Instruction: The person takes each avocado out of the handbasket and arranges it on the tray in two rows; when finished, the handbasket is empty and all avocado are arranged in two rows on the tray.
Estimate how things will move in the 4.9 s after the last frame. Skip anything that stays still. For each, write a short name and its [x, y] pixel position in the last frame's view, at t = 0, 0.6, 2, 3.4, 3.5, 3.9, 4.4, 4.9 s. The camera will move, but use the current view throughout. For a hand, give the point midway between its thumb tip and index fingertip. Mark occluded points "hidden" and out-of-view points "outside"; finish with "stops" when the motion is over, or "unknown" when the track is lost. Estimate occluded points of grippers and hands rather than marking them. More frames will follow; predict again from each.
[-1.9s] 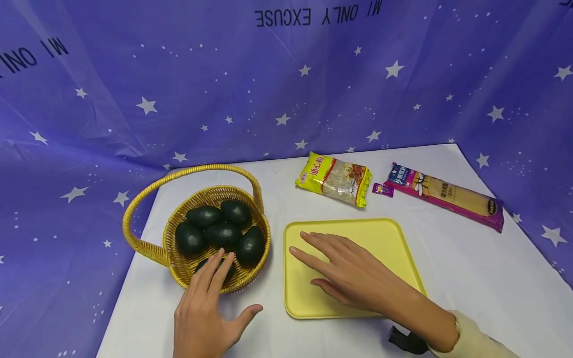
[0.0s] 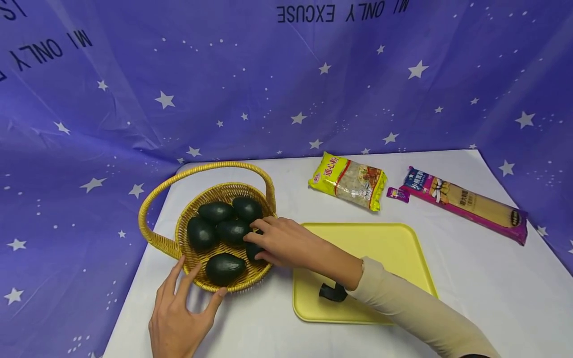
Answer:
dark green avocado: [258, 249] [257, 248] [255, 250] [261, 246] [263, 244] [270, 242] [283, 240] [294, 239]
right hand: [248, 249] [247, 252] [246, 258] [253, 252] [254, 251] [262, 248] [275, 249] [287, 248]

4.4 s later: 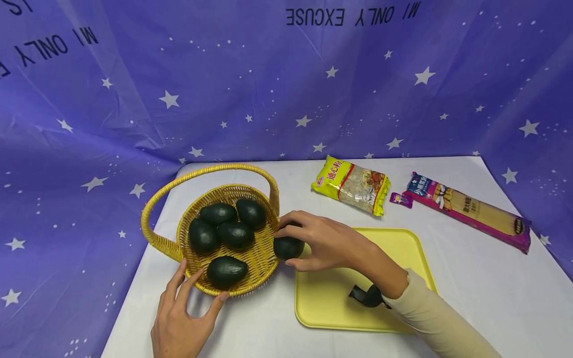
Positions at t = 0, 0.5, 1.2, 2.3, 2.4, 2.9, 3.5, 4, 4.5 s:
dark green avocado: [289, 245] [300, 244] [309, 244] [310, 245] [311, 245] [309, 241] stops
right hand: [279, 253] [292, 253] [300, 253] [304, 255] [304, 254] [304, 253] [299, 251] [292, 251] [283, 251]

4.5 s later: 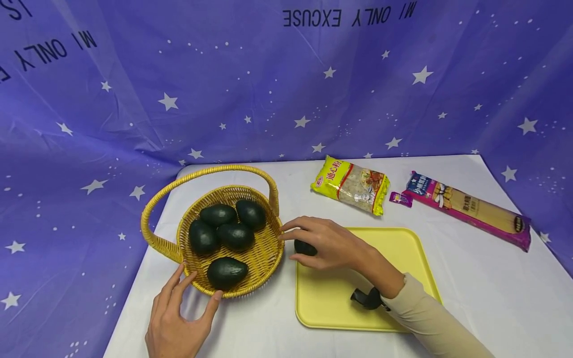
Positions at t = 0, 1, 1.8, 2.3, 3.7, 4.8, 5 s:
right hand: [283, 251] [257, 262] [245, 258] [239, 248] [230, 247] stops

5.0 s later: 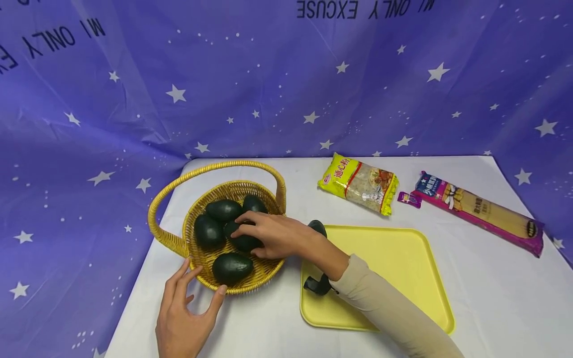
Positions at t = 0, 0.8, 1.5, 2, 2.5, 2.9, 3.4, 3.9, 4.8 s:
dark green avocado: [244, 236] [257, 234] [276, 236] [287, 242] [298, 249] [305, 262] [313, 276] [316, 286] [314, 298]
right hand: [240, 247] [254, 247] [274, 248] [285, 256] [295, 263] [301, 275] [310, 288] [311, 297] [306, 309]

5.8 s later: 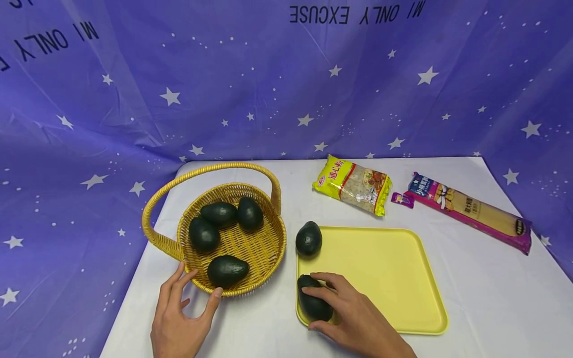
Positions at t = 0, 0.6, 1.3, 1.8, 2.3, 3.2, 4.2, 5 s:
right hand: [303, 311] [304, 301] [292, 284] [281, 281] [267, 276] [243, 266] [227, 269] [218, 276]

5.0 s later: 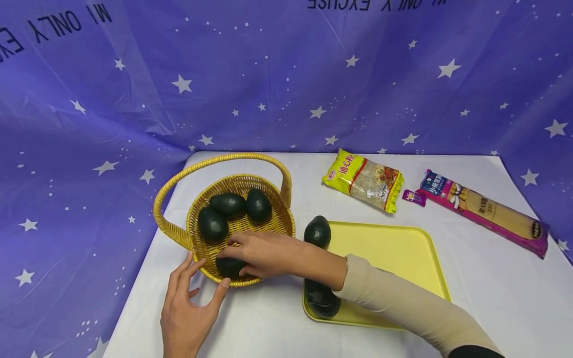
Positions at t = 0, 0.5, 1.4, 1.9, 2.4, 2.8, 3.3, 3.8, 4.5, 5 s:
dark green avocado: [235, 263] [235, 263] [237, 251] [241, 247] [256, 240] [270, 237] [284, 236] [297, 234] [318, 233] [333, 235]
right hand: [227, 268] [227, 271] [231, 260] [235, 255] [252, 249] [265, 247] [277, 244] [290, 242] [313, 240] [328, 240]

